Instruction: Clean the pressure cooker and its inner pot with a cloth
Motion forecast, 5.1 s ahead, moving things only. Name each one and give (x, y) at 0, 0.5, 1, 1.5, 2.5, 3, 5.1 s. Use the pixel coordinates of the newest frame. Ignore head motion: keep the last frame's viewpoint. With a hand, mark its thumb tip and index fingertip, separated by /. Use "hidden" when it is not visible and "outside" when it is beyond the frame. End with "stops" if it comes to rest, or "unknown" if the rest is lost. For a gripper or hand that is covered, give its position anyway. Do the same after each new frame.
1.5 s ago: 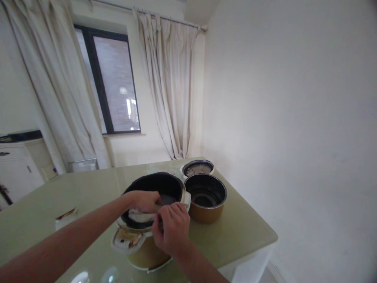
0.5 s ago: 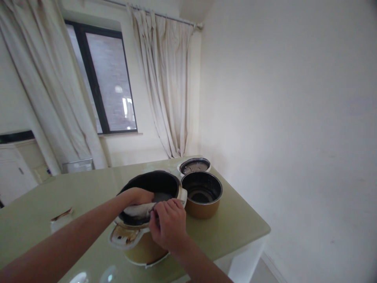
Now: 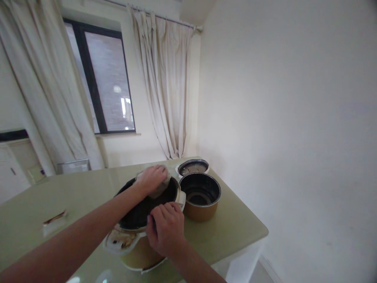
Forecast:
beige printed cloth: (157, 185) (123, 215) (154, 195) (128, 218) (140, 211) (141, 195) (140, 212)
left hand: (162, 177)/(164, 177) (138, 215)/(137, 208) (160, 182)/(161, 183) (142, 216)/(136, 219) (154, 207)/(151, 208) (145, 184)/(148, 185) (153, 203)/(149, 206)

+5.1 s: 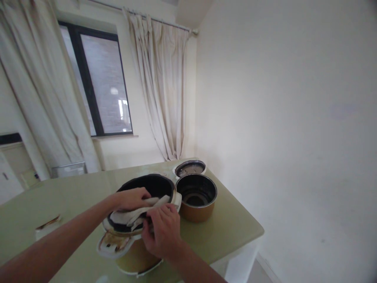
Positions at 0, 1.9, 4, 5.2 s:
beige printed cloth: (137, 214) hidden hidden (238, 218)
gold inner pot with black interior: (197, 198) (197, 198) (197, 198) (179, 159)
gold and white pressure cooker body: (141, 230) (150, 228) (140, 218) (141, 237)
left hand: (150, 204)/(145, 207) (126, 187)/(132, 181) (156, 220)/(148, 214) (138, 232)/(139, 206)

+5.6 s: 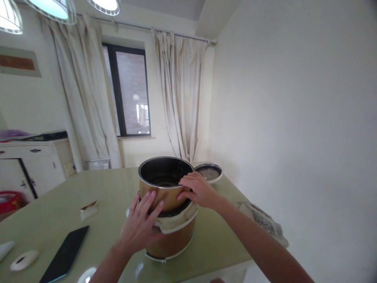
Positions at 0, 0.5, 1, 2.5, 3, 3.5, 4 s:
gold inner pot with black interior: (166, 184) (168, 193) (163, 196) (163, 196) hidden hidden hidden
white and steel cooker lid: (208, 173) (208, 173) (206, 174) (181, 171) (167, 191) stops
left hand: (164, 223)/(163, 202) (164, 225)/(165, 202) (167, 230)/(161, 213) (165, 153)/(165, 153) (174, 170)/(170, 172) (138, 186)/(138, 184) (116, 204)/(129, 193)
right hand: (175, 197)/(181, 192) (172, 217)/(173, 205) (210, 174)/(212, 178) (205, 192)/(193, 196) (218, 209)/(217, 206) (177, 179)/(176, 171) (162, 183)/(163, 171)

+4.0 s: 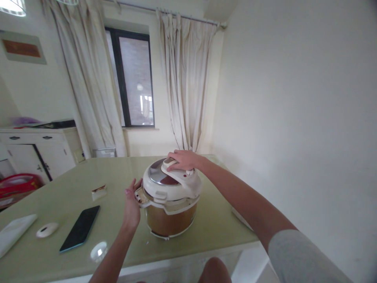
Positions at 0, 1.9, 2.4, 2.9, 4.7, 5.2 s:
beige printed cloth: (240, 219) (240, 219) (240, 219) (240, 219) (240, 219) (255, 209)
white and steel cooker lid: (171, 178) (170, 181) (170, 181) (196, 160) (202, 154) (203, 154)
gold and white pressure cooker body: (170, 212) (170, 216) (173, 210) (196, 180) (201, 173) (203, 174)
left hand: (124, 187)/(135, 178) (140, 202)/(137, 190) (165, 223)/(150, 199) (193, 192)/(179, 176) (189, 214)/(188, 202) (191, 158)/(192, 163)
right hand: (166, 171)/(168, 160) (180, 159)/(176, 155) (198, 227)/(200, 207) (197, 231)/(196, 215) (209, 218)/(207, 208) (236, 208)/(242, 199)

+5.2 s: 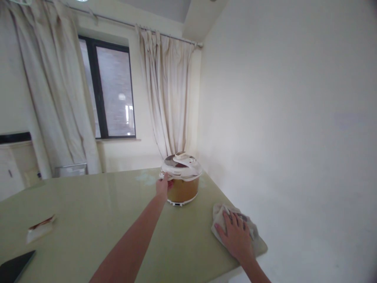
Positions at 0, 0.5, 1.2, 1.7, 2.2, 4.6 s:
beige printed cloth: (234, 225) (236, 226) (225, 226) (169, 193) (130, 178) (147, 186)
white and steel cooker lid: (181, 165) (170, 178) (146, 204) stops
gold and white pressure cooker body: (181, 188) (171, 207) (144, 254) stops
right hand: (218, 224)/(224, 212) (219, 222)/(225, 212) (225, 210)/(224, 210) (169, 181)/(167, 176) (132, 179)/(134, 178) (139, 169)/(147, 170)

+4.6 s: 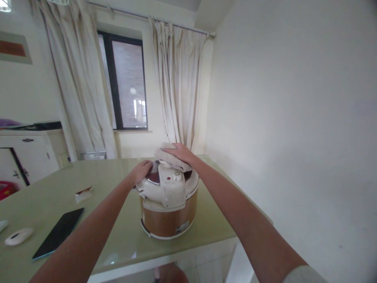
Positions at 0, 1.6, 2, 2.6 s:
beige printed cloth: (174, 159) (167, 160) (179, 155) (195, 167)
right hand: (162, 149)/(167, 152) (153, 157)/(163, 149) (169, 150)/(174, 149) (186, 163)/(190, 162)

